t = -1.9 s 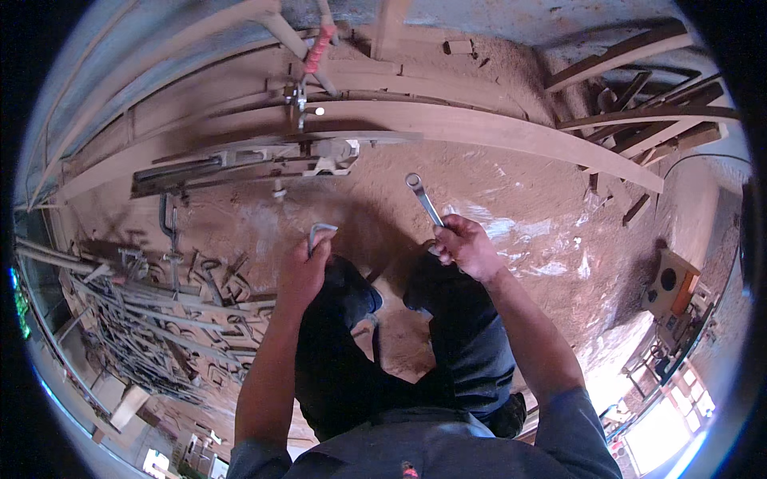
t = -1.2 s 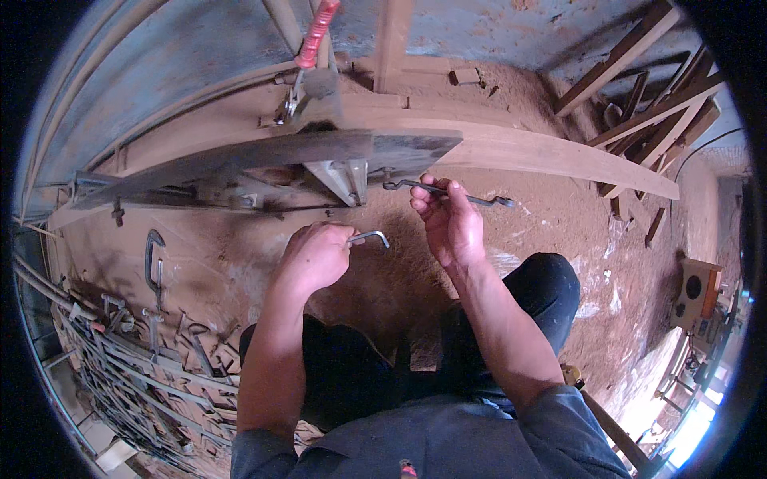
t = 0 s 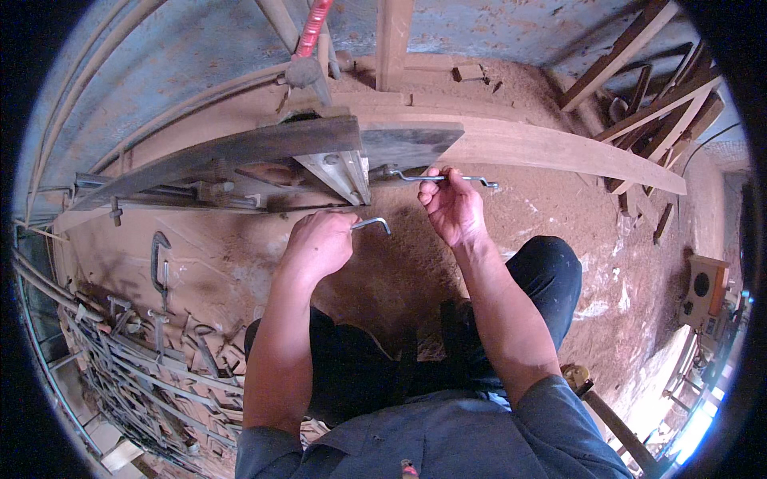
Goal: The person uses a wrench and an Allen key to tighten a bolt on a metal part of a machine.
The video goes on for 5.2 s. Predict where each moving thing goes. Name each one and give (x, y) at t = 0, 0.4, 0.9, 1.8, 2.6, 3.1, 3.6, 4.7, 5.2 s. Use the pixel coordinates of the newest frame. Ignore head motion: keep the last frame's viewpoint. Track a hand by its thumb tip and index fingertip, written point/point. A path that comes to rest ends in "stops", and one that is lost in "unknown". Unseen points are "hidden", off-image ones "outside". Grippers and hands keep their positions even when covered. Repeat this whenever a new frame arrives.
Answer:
offset ring wrench: (443, 178) (444, 177) (450, 174) (417, 220) (441, 180) (443, 172) (446, 172) (382, 173) (411, 189)
silver Allen key: (366, 223) (387, 216) (394, 219) (397, 215) (418, 198) (409, 193) (409, 195) (393, 203) (403, 203)
left hand: (345, 230)/(353, 227) (375, 221)/(377, 212) (379, 226)/(382, 220) (390, 230)/(387, 226) (428, 208)/(424, 181) (429, 196)/(422, 169) (430, 201)/(426, 174) (409, 208)/(418, 213) (421, 213)/(424, 217)
right hand: (455, 169)/(445, 171) (455, 168)/(445, 170) (453, 167)/(444, 167) (411, 216)/(411, 231) (468, 189)/(471, 187) (478, 177)/(480, 170) (482, 175)/(489, 175) (386, 168)/(386, 152) (421, 178)/(421, 167)

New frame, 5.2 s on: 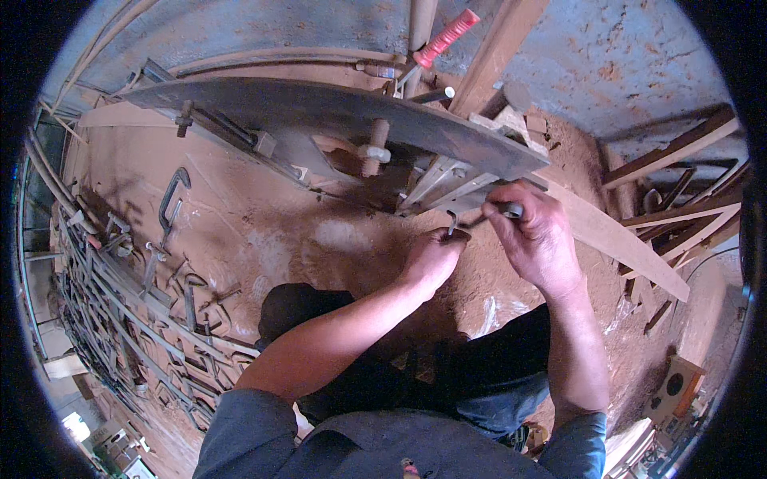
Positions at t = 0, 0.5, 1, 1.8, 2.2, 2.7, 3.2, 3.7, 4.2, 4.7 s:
offset ring wrench: (482, 218) (482, 254) (486, 232) (495, 208) (471, 202) (492, 224) (485, 233) (485, 214) (500, 203) (463, 186)
silver Allen key: (451, 225) (446, 259) (455, 250) (456, 243) (448, 239) (452, 253) (454, 235) (459, 244) (457, 252) (452, 271)
left hand: (465, 241)/(465, 244) (461, 234)/(462, 244) (467, 222)/(470, 228) (454, 200)/(465, 210) (450, 207)/(460, 212) (444, 212)/(460, 215) (462, 217)/(466, 224) (462, 213)/(458, 200) (456, 216)/(462, 211) (445, 203)/(455, 212)
right hand: (494, 212)/(498, 202) (498, 290)/(500, 273) (509, 254)/(508, 245) (518, 216)/(526, 210) (468, 208)/(478, 190) (509, 240)/(509, 231) (508, 251)/(506, 245) (509, 226)/(511, 226) (524, 208)/(534, 199) (470, 199)/(477, 182)

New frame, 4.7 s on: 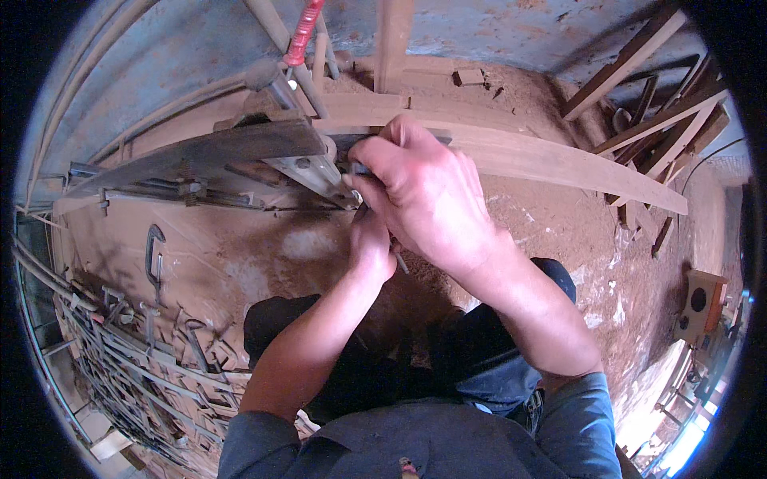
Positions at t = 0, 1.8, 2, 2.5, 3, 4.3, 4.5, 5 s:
offset ring wrench: (358, 171) (440, 194) (434, 192) (435, 186) (436, 177) (430, 186) (429, 183) (426, 181)
silver Allen key: (397, 256) (338, 280) stops
left hand: (379, 189)/(393, 194) (387, 190)/(397, 188) (391, 184)/(393, 182) (394, 177)/(403, 179) (411, 184)/(424, 182) (380, 191)/(389, 185) (380, 187)/(390, 181) (376, 183)/(385, 180)
right hand: (371, 182)/(371, 162) (502, 176)/(487, 181) (487, 184)/(464, 193) (486, 184)/(468, 193) (474, 181)/(475, 171) (487, 176)/(471, 175) (484, 177)/(465, 177) (479, 177)/(456, 177)

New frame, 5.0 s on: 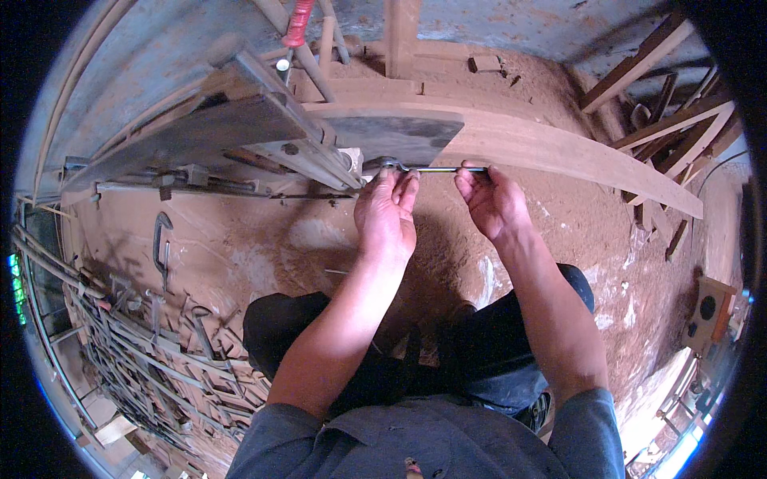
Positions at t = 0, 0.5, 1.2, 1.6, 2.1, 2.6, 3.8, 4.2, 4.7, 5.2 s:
offset ring wrench: (436, 169) (437, 170) (438, 173) (446, 168) (390, 184) (423, 187) (436, 170) (349, 219) (529, 169) (507, 177)
right hand: (493, 166)/(468, 165) (483, 170)/(465, 168) (489, 177)/(470, 173) (510, 169)/(507, 168) (387, 189)/(385, 169) (416, 187)/(414, 180) (499, 172)/(480, 164) (361, 221)/(347, 201) (578, 133)/(562, 127) (543, 146)/(527, 145)

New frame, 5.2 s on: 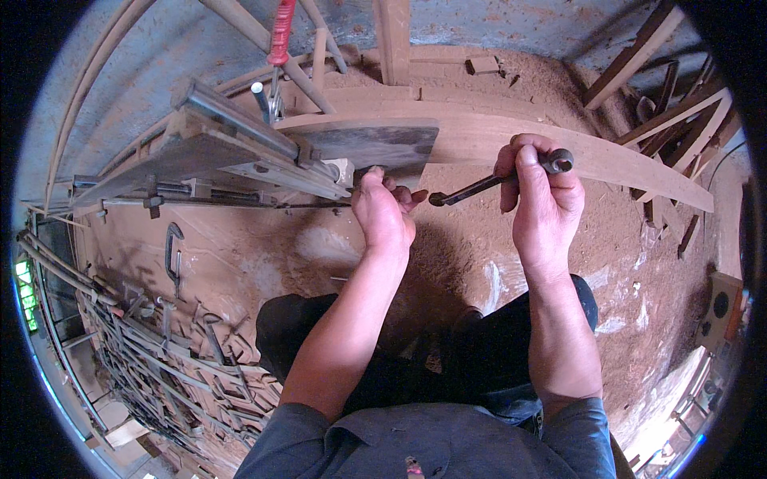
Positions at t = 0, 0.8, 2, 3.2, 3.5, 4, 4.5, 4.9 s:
offset ring wrench: (491, 181) (456, 180) (438, 176) (384, 220) (409, 168) (367, 234) (439, 181) (428, 177)
left hand: (379, 168)/(384, 173) (379, 184)/(404, 190) (391, 173)/(405, 180) (373, 191)/(394, 193) (369, 176)/(400, 164) (364, 181)/(390, 171) (377, 179)/(389, 177) (388, 177)/(394, 176)
right hand: (527, 146)/(511, 146) (512, 154)/(502, 164) (493, 167)/(471, 164) (372, 220)/(375, 211) (390, 174)/(394, 162) (359, 230)/(356, 218) (487, 167)/(471, 170) (483, 171)/(466, 170)

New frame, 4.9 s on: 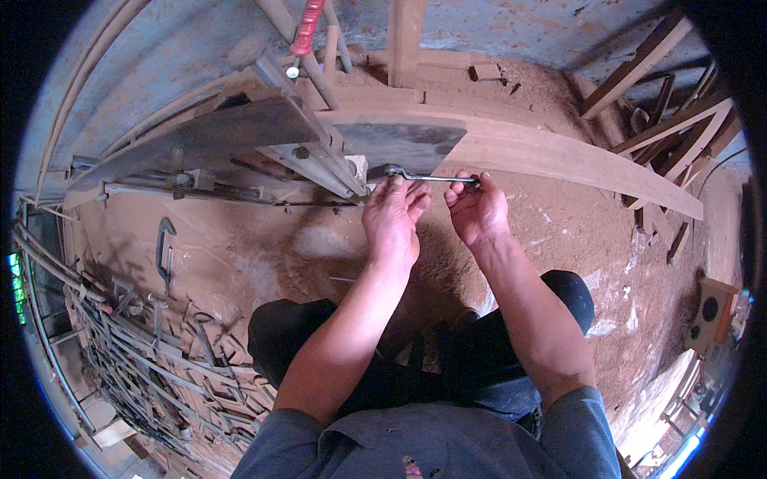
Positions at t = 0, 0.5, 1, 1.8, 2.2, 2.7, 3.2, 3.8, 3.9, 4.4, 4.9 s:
offset ring wrench: (436, 178) (427, 171) (346, 174) (433, 180) (428, 179) (409, 205) (401, 173) (453, 185) (443, 184) (427, 177) (414, 167)
left hand: (399, 177)/(404, 176) (388, 179)/(406, 166) (378, 176)/(401, 167) (394, 178)/(402, 177) (396, 177)/(401, 176) (388, 184)/(408, 179) (375, 179)/(397, 177) (394, 179)/(400, 179) (394, 179)/(397, 178) (399, 179)/(401, 174) (383, 175)/(406, 161)
right hand: (487, 175)/(472, 174) (429, 181)/(434, 154) (362, 172)/(370, 158) (480, 173)/(465, 173) (468, 174)/(450, 175) (399, 197)/(400, 182) (390, 183)/(389, 166) (486, 172)/(471, 176) (477, 173)/(461, 176) (465, 174)/(445, 172) (400, 174)/(404, 156)

